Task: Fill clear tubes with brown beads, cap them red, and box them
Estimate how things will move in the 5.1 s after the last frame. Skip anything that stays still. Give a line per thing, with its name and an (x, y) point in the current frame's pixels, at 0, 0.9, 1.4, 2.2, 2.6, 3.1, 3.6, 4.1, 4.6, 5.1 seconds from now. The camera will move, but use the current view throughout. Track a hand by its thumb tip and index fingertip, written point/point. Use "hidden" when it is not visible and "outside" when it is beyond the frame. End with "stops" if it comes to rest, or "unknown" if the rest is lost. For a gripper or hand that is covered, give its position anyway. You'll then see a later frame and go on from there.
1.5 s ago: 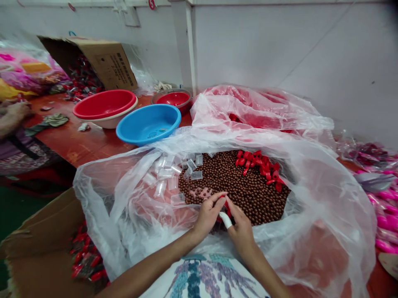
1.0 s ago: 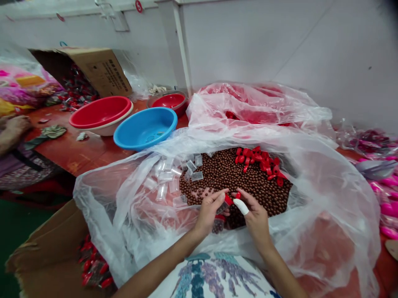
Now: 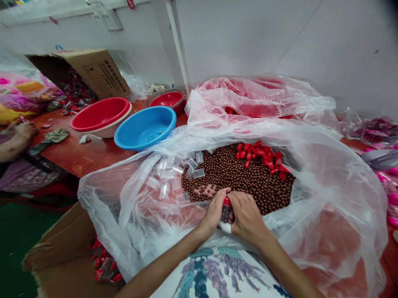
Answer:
clear plastic tube: (225, 213) (225, 216) (223, 214) (231, 205) (232, 206) (233, 212) (233, 212) (232, 219) (228, 216) (226, 213)
red flip cap: (226, 201) (226, 204) (224, 201) (231, 192) (234, 194) (233, 201) (234, 205) (235, 212) (232, 202) (229, 200)
left hand: (222, 193)/(230, 189) (221, 192)/(230, 193) (220, 192)/(227, 189) (230, 197)/(233, 182) (238, 208)/(235, 188) (238, 214)/(237, 189) (234, 215)/(230, 186) (234, 223)/(233, 196) (229, 200)/(232, 189) (225, 193)/(236, 201)
right hand: (231, 215)/(225, 196) (230, 219)/(225, 203) (228, 219)/(222, 198) (232, 212)/(232, 186) (234, 212)/(234, 190) (230, 218)/(232, 200) (235, 214)/(229, 198) (236, 218)/(229, 209) (225, 228)/(229, 192) (229, 217)/(227, 197)

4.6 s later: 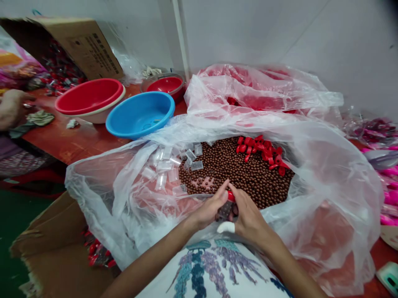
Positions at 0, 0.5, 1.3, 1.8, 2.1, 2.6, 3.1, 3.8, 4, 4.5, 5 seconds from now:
red flip cap: (230, 195) (228, 194) (233, 203) stops
clear plastic tube: hidden (198, 166) (197, 164) (207, 174) (218, 177) (233, 181) (231, 188) (231, 195) (232, 194) (230, 196) (227, 193)
red flip cap: hidden hidden hidden (246, 151) (252, 165) (262, 191) (249, 184) (248, 183) (241, 182) (236, 189) (231, 187)
left hand: (229, 194)/(231, 183) (225, 187)/(235, 195) (199, 168)/(200, 160) (212, 173)/(209, 169) (221, 176)/(215, 173) (234, 183)/(232, 179) (232, 196)/(233, 187) (234, 203)/(235, 195) (236, 202)/(236, 193) (234, 203)/(234, 191) (232, 198)/(234, 187)
right hand: (223, 221)/(229, 186) (227, 211)/(226, 191) (246, 188)/(241, 177) (246, 156)/(243, 148) (252, 168)/(250, 159) (265, 188)/(262, 178) (254, 185)/(249, 174) (251, 189)/(245, 176) (248, 191)/(242, 174) (247, 199)/(237, 184) (238, 203)/(234, 183)

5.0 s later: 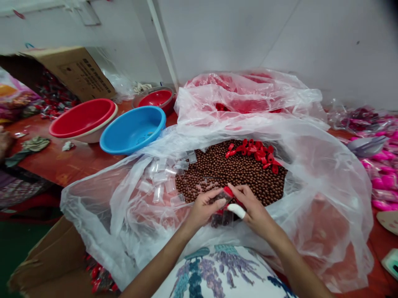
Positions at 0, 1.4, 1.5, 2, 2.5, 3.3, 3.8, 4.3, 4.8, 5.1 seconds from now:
clear plastic tube: (224, 198) hidden hidden (216, 215) stops
red flip cap: (228, 191) hidden hidden (216, 204) stops
clear plastic tube: hidden hidden hidden (199, 168) (208, 174) (224, 169) (221, 173) (228, 180) (231, 184) (232, 186)
left hand: (227, 202)/(229, 191) (209, 182)/(215, 181) (201, 170)/(201, 166) (202, 172)/(202, 164) (209, 176)/(211, 169) (226, 172)/(226, 165) (221, 175)/(223, 167) (228, 185)/(230, 177) (230, 188)/(232, 179) (230, 189)/(233, 180)
right hand: (234, 207)/(227, 187) (225, 237)/(219, 203) (228, 234)/(219, 206) (232, 155)/(228, 146) (239, 166)/(236, 158) (249, 174)/(247, 164) (249, 176)/(247, 170) (243, 177)/(241, 168) (247, 180)/(245, 169) (249, 179)/(245, 167)

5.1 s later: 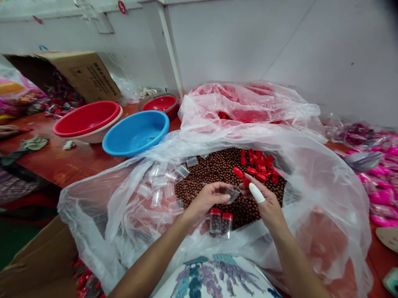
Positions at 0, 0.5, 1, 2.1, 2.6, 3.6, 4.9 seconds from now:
clear plastic tube: (231, 194) (228, 199) (231, 202) (222, 214) (221, 219) (218, 226) (218, 226)
red flip cap: (246, 182) (235, 190) (237, 193) (225, 200) (223, 206) (219, 214) (219, 214)
clear plastic tube: hidden hidden hidden hidden hidden (203, 172) (224, 178)
left hand: (231, 197)/(233, 188) (231, 201)/(232, 191) (235, 204)/(236, 194) (223, 193)/(232, 199) (222, 199)/(230, 197) (204, 174)/(207, 168) (226, 181)/(226, 174)
right hand: (250, 188)/(246, 175) (242, 199)/(235, 186) (242, 198)/(240, 186) (227, 221)/(228, 199) (224, 225)/(222, 200) (264, 187)/(254, 171) (255, 192)/(253, 185)

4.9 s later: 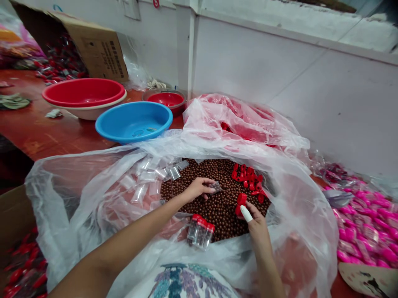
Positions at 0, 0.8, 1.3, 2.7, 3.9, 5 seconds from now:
clear plastic tube: (215, 187) (212, 204) (211, 206) (215, 211) (208, 217) (210, 224)
red flip cap: (240, 209) (221, 209) (218, 215) (230, 206) (213, 210) (212, 212)
red flip cap: (243, 199) (223, 198) (221, 203) (244, 203) stops
left hand: (216, 191)/(217, 184) (219, 213)/(216, 202) (219, 218)/(215, 208) (218, 220)/(220, 213) (212, 200)/(218, 207) (213, 205)/(220, 201)
right hand: (242, 208)/(241, 200) (223, 213)/(221, 202) (222, 216)/(219, 206) (230, 213)/(229, 195) (220, 221)/(218, 203) (211, 226)/(212, 207)

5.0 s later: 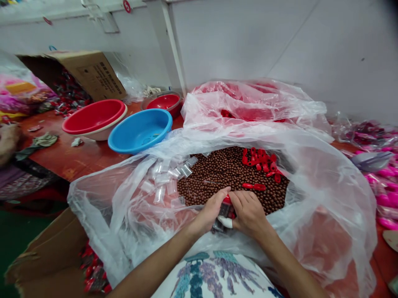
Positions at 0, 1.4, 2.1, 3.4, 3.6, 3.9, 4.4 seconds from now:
clear plastic tube: (224, 211) (215, 217) stops
red flip cap: (227, 199) (218, 206) (218, 206) hidden hidden hidden hidden
clear plastic tube: hidden (206, 190) (222, 191) (229, 196) stops
red flip cap: (254, 186) (262, 189) (272, 199) (245, 184) (239, 182) (240, 182) (233, 186)
left hand: (226, 193)/(232, 188) (208, 191)/(208, 188) (223, 193)/(223, 190) (228, 203)/(228, 192) (230, 205)/(230, 195) stops
right hand: (228, 213)/(226, 195) (264, 193)/(256, 186) (267, 207)/(265, 192) (245, 192)/(242, 181) (241, 193)/(239, 181) (243, 192)/(241, 181) (242, 193)/(237, 182)

